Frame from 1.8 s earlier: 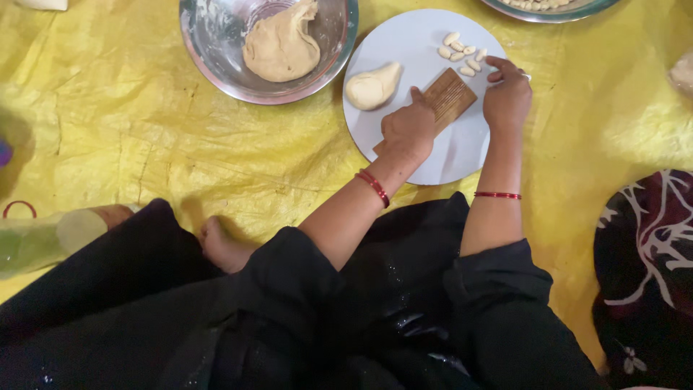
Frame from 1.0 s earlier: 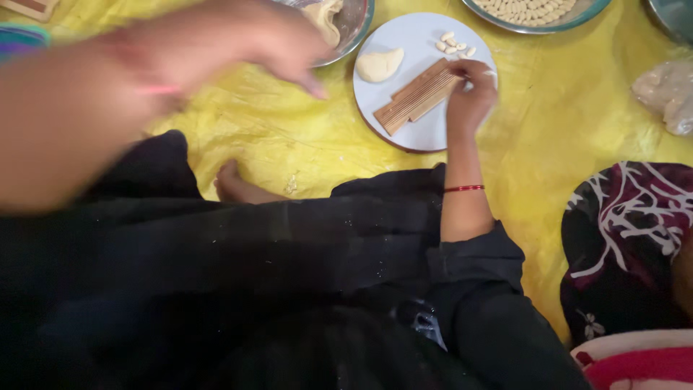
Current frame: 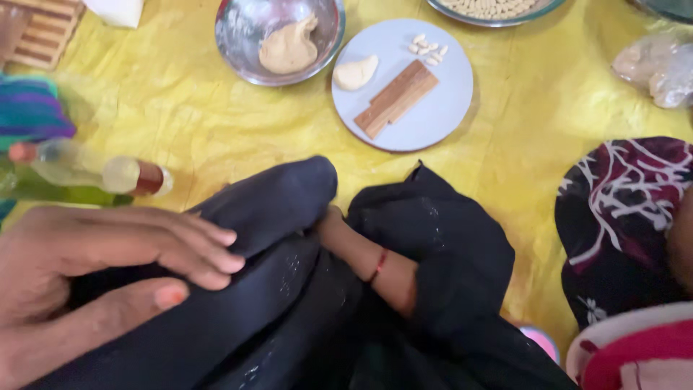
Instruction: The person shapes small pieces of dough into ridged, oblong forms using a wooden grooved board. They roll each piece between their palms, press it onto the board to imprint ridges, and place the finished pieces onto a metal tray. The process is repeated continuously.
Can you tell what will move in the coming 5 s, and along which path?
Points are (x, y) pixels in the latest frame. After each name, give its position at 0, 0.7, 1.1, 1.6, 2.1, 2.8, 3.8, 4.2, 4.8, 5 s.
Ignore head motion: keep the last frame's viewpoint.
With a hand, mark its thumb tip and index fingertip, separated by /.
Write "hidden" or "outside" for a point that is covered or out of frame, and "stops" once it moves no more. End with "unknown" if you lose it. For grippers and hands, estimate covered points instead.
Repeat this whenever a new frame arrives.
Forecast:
round steel tray of shaped dough: (496, 8) (496, 8) (496, 8) (496, 8) (496, 8) (496, 8) outside outside (339, 17) (334, 12)
left hand: (179, 288)/(206, 280) (267, 125)/(278, 132) (208, 239)/(227, 232) (117, 265)/(111, 248) (223, 119)/(235, 114) (346, 74)/(358, 70) (347, 68)/(353, 59) (302, 27)/(315, 28) (278, 64)/(268, 39) (276, 62)/(265, 34)
right hand: (285, 222)/(281, 211) (341, 195)/(344, 185) (289, 224)/(290, 222) (325, 235)/(333, 231) (324, 221)/(332, 217) (490, 81)/(492, 70) (509, 52)/(518, 56) (471, 88)/(478, 91) (422, 72)/(422, 75) (430, 69)/(430, 71)

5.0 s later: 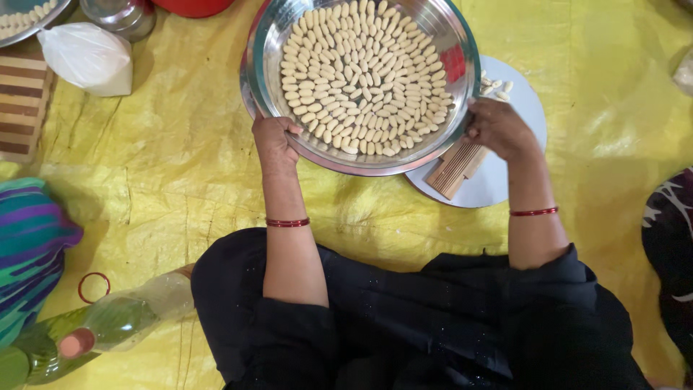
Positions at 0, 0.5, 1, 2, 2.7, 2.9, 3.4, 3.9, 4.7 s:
small oblong dough piece: hidden hidden hidden (502, 89) (495, 71) (459, 83) (457, 83) stops
left hand: (291, 123)/(271, 89) (294, 122)/(279, 90) (297, 120)/(287, 92) (297, 121)/(285, 92) (292, 117)/(287, 93) (296, 118)/(288, 93) (299, 119)/(284, 89) (300, 120)/(288, 93) (298, 119)/(288, 94)
right hand: (473, 108)/(472, 109) (521, 96)/(513, 84) (490, 81)/(495, 75) (509, 94)/(505, 82) (495, 75)/(500, 68) (467, 83)/(469, 74) (459, 81)/(464, 79) (459, 84)/(462, 76) (473, 84)/(463, 83)

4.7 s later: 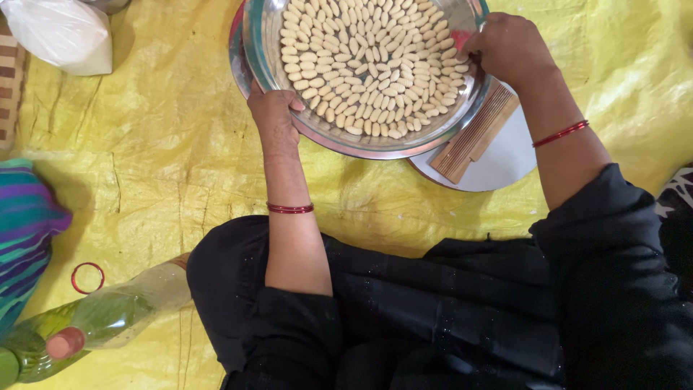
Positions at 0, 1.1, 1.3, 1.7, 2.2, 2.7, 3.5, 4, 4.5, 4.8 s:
round steel tray of shaped dough: (367, 53) (367, 52) (367, 52) (370, 55) (390, 57) (421, 90) (422, 93) (423, 72) (372, 35) (370, 38)
small oblong dough piece: hidden (514, 72) (515, 63) (490, 27) (511, 37) (536, 87) (512, 123) hidden hidden hidden
left hand: (291, 95)/(279, 67) (289, 96)/(278, 69) (288, 96)/(277, 67) (292, 95)/(281, 67) (306, 103)/(291, 72) (323, 106)/(323, 74) (318, 107)/(316, 75) (317, 88)/(322, 71) (303, 92)/(294, 68) (301, 84)/(293, 76)
right hand: (480, 54)/(469, 54) (508, 82)/(517, 67) (514, 71)/(521, 63) (496, 33)/(494, 24) (514, 41)/(515, 33) (543, 93)/(542, 79) (521, 117)/(525, 113) (541, 80)/(543, 76) (508, 45)/(523, 34) (481, 59)/(496, 48)

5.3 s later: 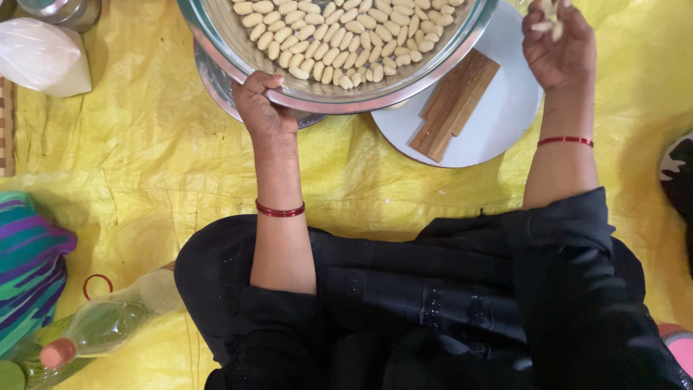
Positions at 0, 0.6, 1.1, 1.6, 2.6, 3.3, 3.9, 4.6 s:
round steel tray of shaped dough: (342, 19) (380, 19) (419, 46) (426, 51) (436, 56) (441, 61) stops
handful of oblong dough pieces: (549, 18) (552, 7) (572, 53) (562, 62) hidden (541, 88) (542, 59) (542, 73)
left hand: (273, 78)/(252, 48) (313, 84)/(286, 51) (343, 107)/(328, 66) (345, 106)/(334, 62) (355, 95)/(338, 55) (355, 97)/(340, 55) (357, 96)/(343, 59) (356, 95)/(343, 61)
right hand: (554, 2)/outside (546, 9)/(550, 14) (563, 66)/(566, 50) (536, 68)/(538, 55) (515, 78)/(524, 73) (540, 76)/(557, 73) (538, 64)/(540, 52) (554, 71)/(546, 67)

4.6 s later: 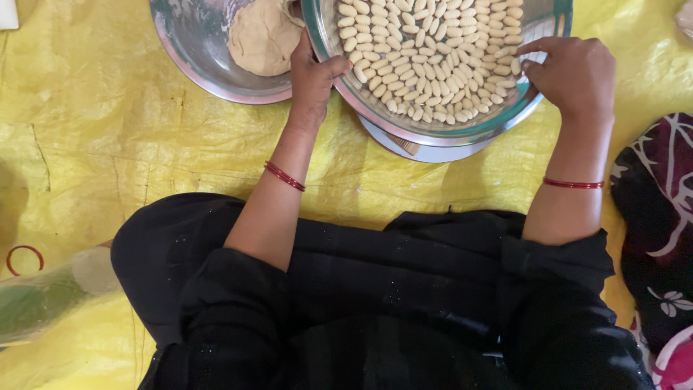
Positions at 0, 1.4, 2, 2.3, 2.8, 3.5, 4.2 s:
right hand: (530, 63)/(524, 58) (525, 72)/(534, 69) (505, 65)/(504, 53) (533, 57)/(530, 48) (514, 61)/(516, 51) (536, 72)/(539, 63) (529, 68)/(536, 60)

